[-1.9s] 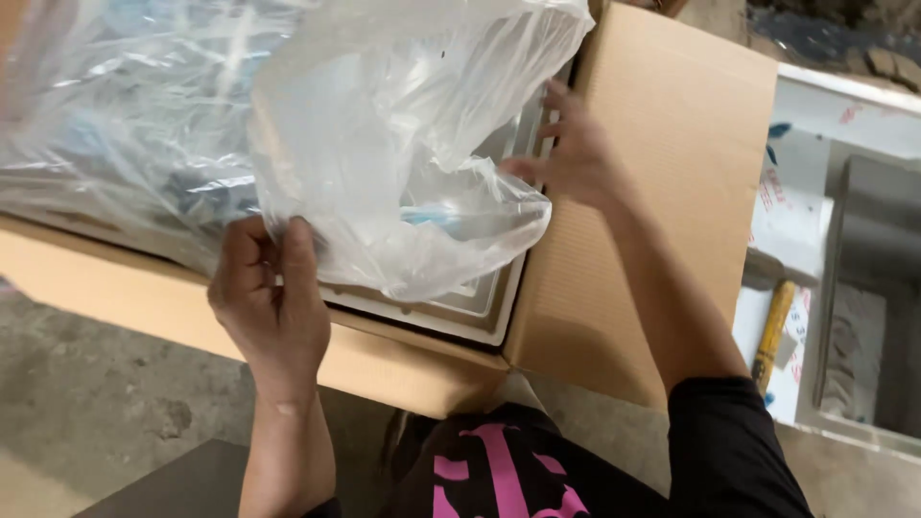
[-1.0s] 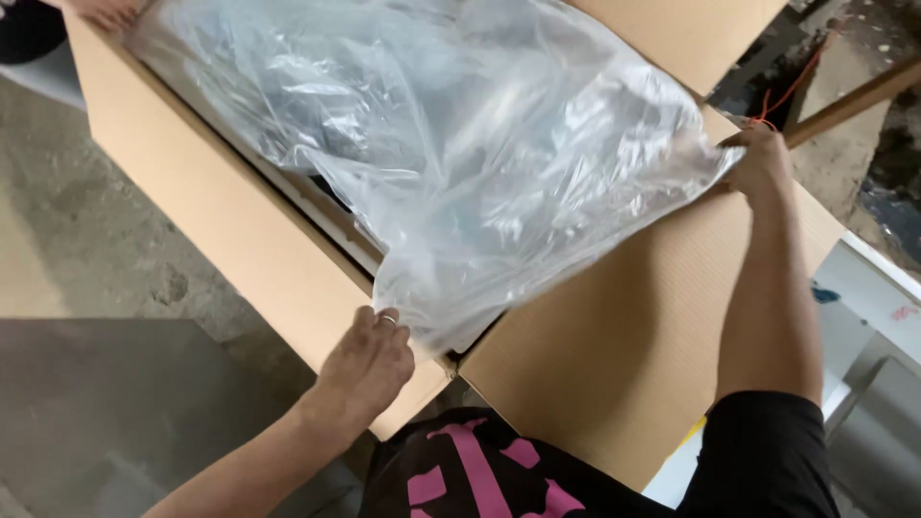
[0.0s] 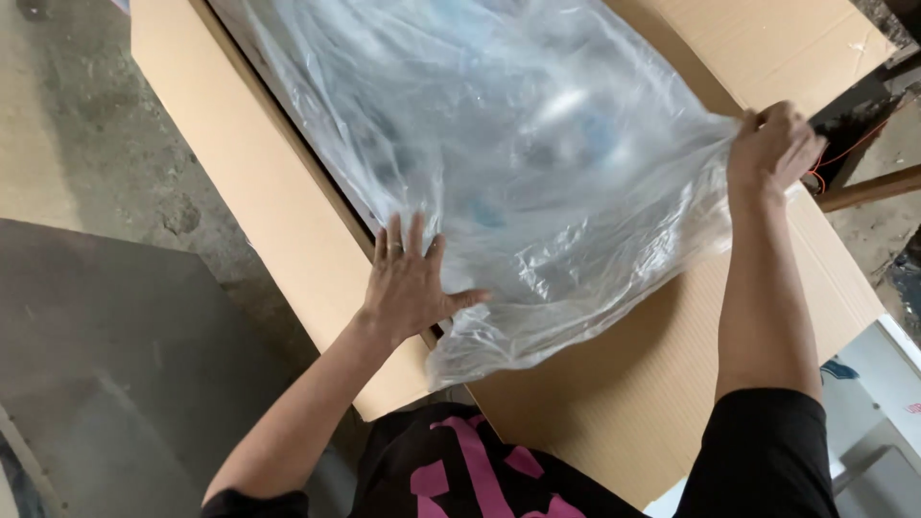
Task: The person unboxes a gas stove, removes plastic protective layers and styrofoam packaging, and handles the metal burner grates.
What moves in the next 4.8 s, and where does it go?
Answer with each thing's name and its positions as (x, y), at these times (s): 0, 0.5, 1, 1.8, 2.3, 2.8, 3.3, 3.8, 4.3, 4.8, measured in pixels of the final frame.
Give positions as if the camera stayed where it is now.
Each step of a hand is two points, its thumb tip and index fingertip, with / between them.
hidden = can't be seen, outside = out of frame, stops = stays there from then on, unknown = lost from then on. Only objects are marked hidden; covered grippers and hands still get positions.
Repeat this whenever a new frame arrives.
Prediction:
clear plastic cover sheet: (497, 158) (491, 146) (494, 154) (463, 134) (474, 140) (459, 132) (450, 133) (451, 122) (474, 125) (477, 130)
left hand: (486, 295)/(441, 230) (469, 343)/(469, 322) (499, 313)/(483, 313) (466, 351)/(454, 358) (485, 351)/(462, 358) (449, 232)/(415, 200) (375, 213)/(333, 152) (386, 216)/(335, 187) (370, 117)/(320, 72) (280, 61)/(270, 5)
right hand: (750, 111)/(763, 127) (619, 214)/(645, 155) (688, 175)/(708, 139) (661, 189)/(683, 182) (640, 209)/(667, 202) (624, 106)/(645, 86) (584, 81)/(603, 55) (655, 79)/(664, 80) (559, 33)/(587, 1) (553, 40)/(584, 14)

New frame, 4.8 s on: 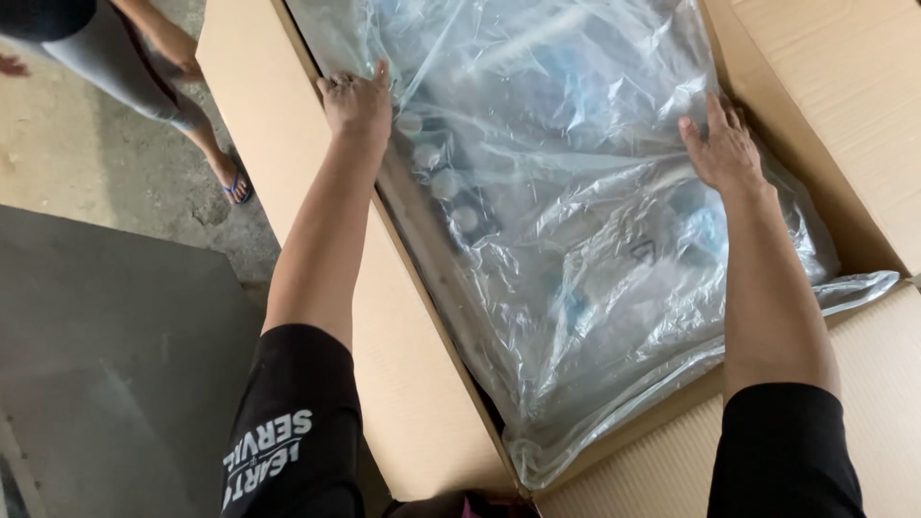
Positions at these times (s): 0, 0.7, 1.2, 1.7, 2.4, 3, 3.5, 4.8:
clear plastic cover sheet: (554, 180) (562, 172) (564, 122) (564, 122) (564, 122) hidden hidden hidden
white molded styrofoam tray: hidden hidden outside outside outside hidden hidden (487, 341)
left hand: (375, 96)/(377, 38) (396, 117)/(379, 75) (297, 391)/(289, 420) outside outside outside outside outside
right hand: (682, 119)/(715, 91) (695, 133)/(732, 106) (666, 131)/(677, 142) (441, 160)/(448, 141) (400, 288)/(409, 268) outside/(329, 478) outside (456, 494)/(474, 452)

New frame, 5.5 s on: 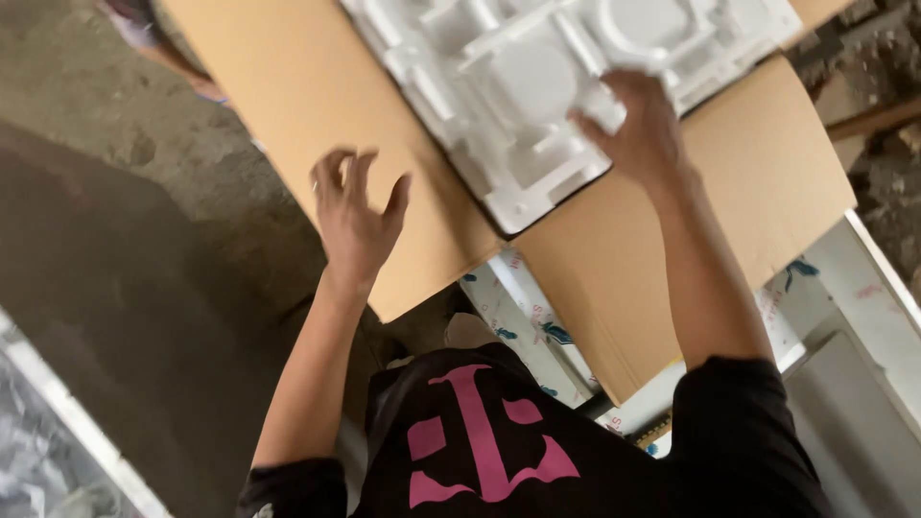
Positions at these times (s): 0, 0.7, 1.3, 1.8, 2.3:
white molded styrofoam tray: (554, 43) (497, 24) (520, 16) outside outside
left hand: (405, 177)/(373, 153) (441, 84)/(416, 29) (437, 86)/(408, 28) (431, 60)/(383, 11) (427, 12)/outside
right hand: (573, 119)/(601, 80) (676, 24)/outside (670, 41)/outside (671, 45)/outside (576, 195)/(594, 119)

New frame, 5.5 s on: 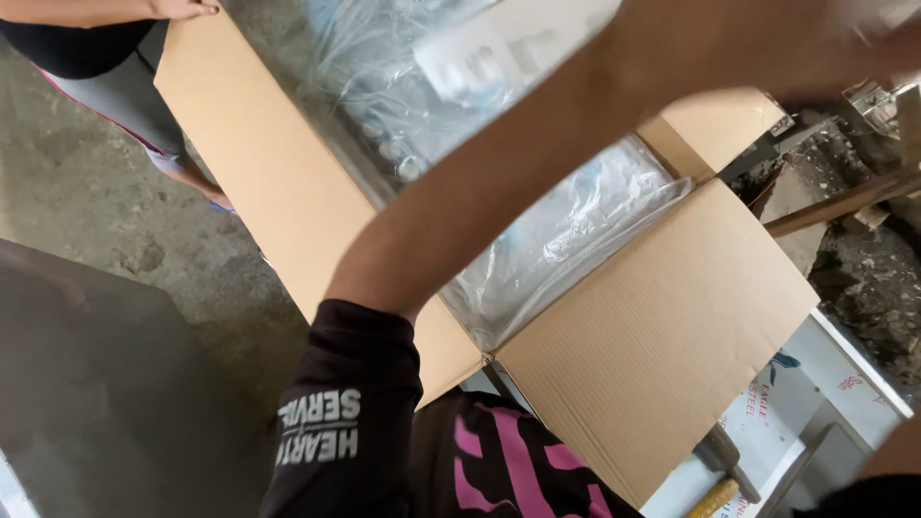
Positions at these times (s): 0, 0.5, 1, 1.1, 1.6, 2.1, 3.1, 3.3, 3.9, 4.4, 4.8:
white molded styrofoam tray: hidden (610, 129) (535, 103) (519, 108) (505, 131) (477, 132) (469, 118) (466, 125) (449, 120) (448, 132) (459, 138)

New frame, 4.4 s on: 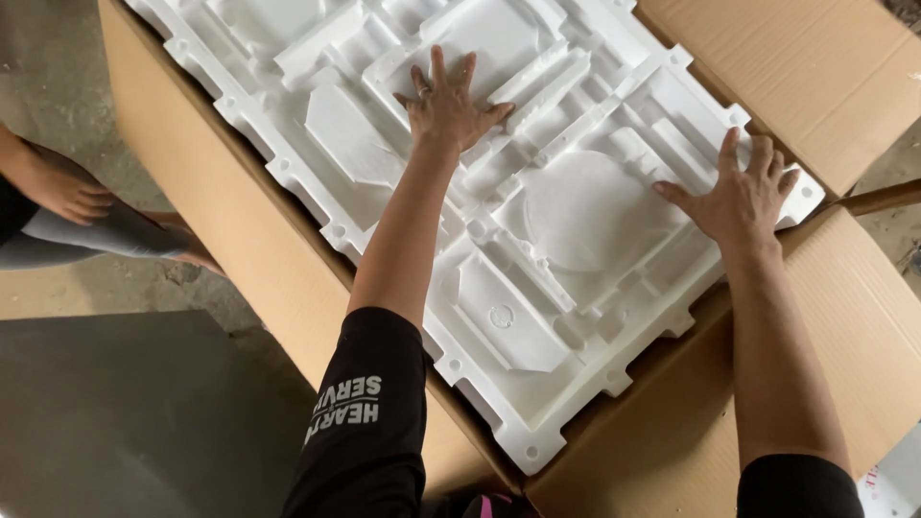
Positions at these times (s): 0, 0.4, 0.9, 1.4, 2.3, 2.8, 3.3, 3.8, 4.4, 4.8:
white molded styrofoam tray: (475, 151) (486, 156) (478, 147) (473, 160) (492, 313) stops
left hand: (512, 107)/(469, 52) (509, 106)/(465, 53) (511, 111)/(469, 53) (513, 110)/(470, 52) outside outside outside outside outside unknown

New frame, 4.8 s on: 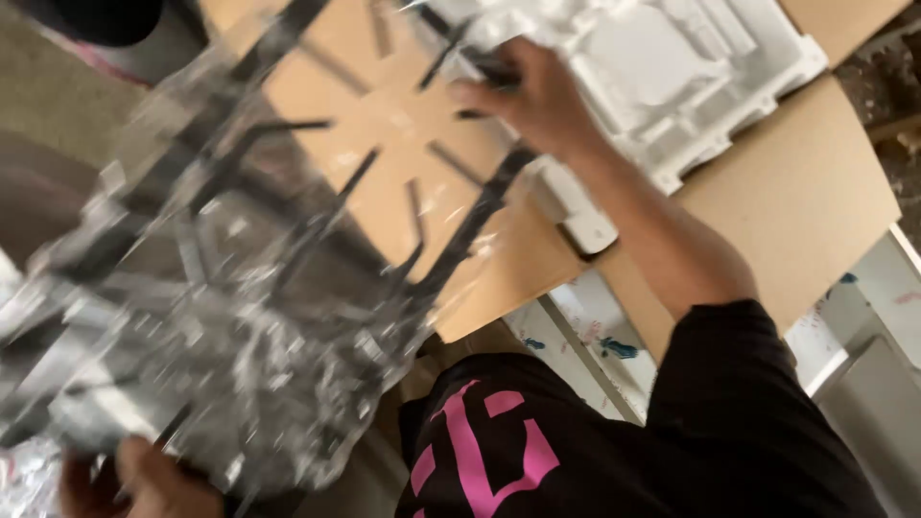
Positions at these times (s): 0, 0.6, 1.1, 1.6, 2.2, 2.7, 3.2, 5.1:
black burner grate in plastic wrap: (281, 237) (717, 96) (718, 87) (772, 60) (717, 87) (711, 119) stops
second black burner grate in plastic wrap: hidden hidden hidden hidden hidden hidden outside (94, 410)
right hand: (460, 98)/(497, 89) (792, 40)/(805, 62) (784, 36)/(798, 56) (789, 51)/(800, 47) (759, 84)/(793, 74) (752, 85)/(784, 61) (448, 160)/(449, 134) (202, 331)/(176, 324)

